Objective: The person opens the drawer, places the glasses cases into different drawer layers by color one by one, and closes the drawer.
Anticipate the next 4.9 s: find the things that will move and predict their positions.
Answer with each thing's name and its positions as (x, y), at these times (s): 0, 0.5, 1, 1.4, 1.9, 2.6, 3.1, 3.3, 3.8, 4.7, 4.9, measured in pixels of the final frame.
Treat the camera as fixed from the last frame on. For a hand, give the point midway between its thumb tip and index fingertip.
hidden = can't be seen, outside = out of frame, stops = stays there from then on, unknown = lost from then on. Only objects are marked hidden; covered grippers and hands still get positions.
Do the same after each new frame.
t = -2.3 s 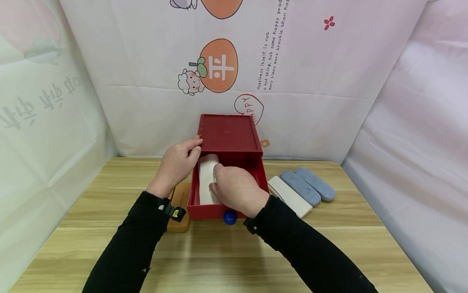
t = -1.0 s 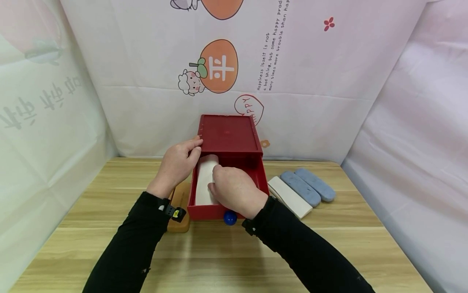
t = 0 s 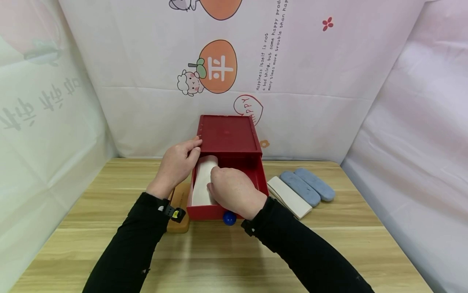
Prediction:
right hand: (217, 184) (217, 184) (217, 181) (220, 177) (227, 170) (242, 162) (254, 159) (258, 158) (269, 158) (281, 164) (282, 165)

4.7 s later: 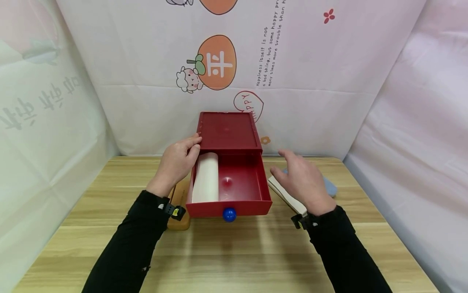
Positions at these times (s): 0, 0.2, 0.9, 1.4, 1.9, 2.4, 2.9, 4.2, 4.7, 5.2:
white glasses case: (287, 197) (287, 197) (287, 197) (287, 197) (287, 197) (287, 197) (287, 197) (280, 184) stops
right hand: (281, 161) (282, 163) (286, 168) (289, 173) (289, 178) (290, 181) (291, 186) (292, 192) stops

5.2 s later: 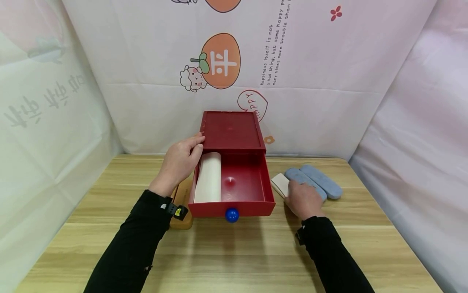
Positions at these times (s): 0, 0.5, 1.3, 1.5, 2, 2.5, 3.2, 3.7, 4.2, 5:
white glasses case: (283, 186) (282, 188) (286, 190) (286, 191) (285, 192) (285, 192) (284, 191) (284, 189) (286, 183) (289, 172)
right hand: (295, 195) (293, 196) (294, 198) (295, 200) (295, 202) (296, 202) (294, 202) (293, 201) (295, 193) (298, 182)

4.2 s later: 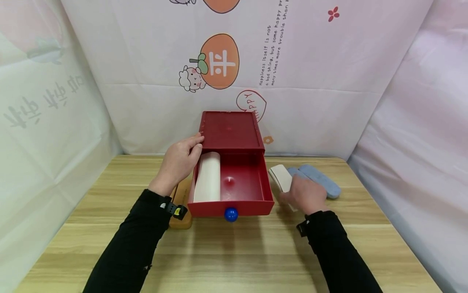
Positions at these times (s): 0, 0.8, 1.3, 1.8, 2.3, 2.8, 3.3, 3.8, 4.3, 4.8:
white glasses case: (284, 181) (287, 170) (290, 162) (290, 154) (289, 149) (282, 146) (268, 152) (254, 159) (244, 167) (240, 172)
right hand: (293, 192) (297, 182) (301, 173) (302, 168) (300, 161) (294, 157) (280, 158) (267, 164) (259, 170) (256, 177)

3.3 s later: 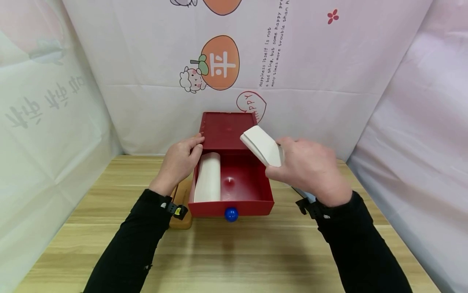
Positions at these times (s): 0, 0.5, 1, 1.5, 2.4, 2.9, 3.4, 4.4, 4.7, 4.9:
white glasses case: (268, 152) (255, 159) (245, 167) (241, 172) (239, 171) (239, 168) (238, 165) (232, 164) stops
right hand: (280, 158) (267, 164) (260, 171) (256, 177) (255, 178) (256, 176) (254, 174) (244, 170) stops

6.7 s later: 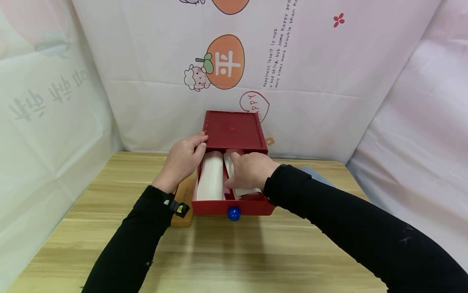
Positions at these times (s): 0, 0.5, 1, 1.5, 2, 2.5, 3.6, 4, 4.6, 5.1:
right hand: (233, 172) (235, 177) (240, 181) (237, 183) (238, 187) (237, 182) (227, 203) (230, 220) (236, 220) (236, 213)

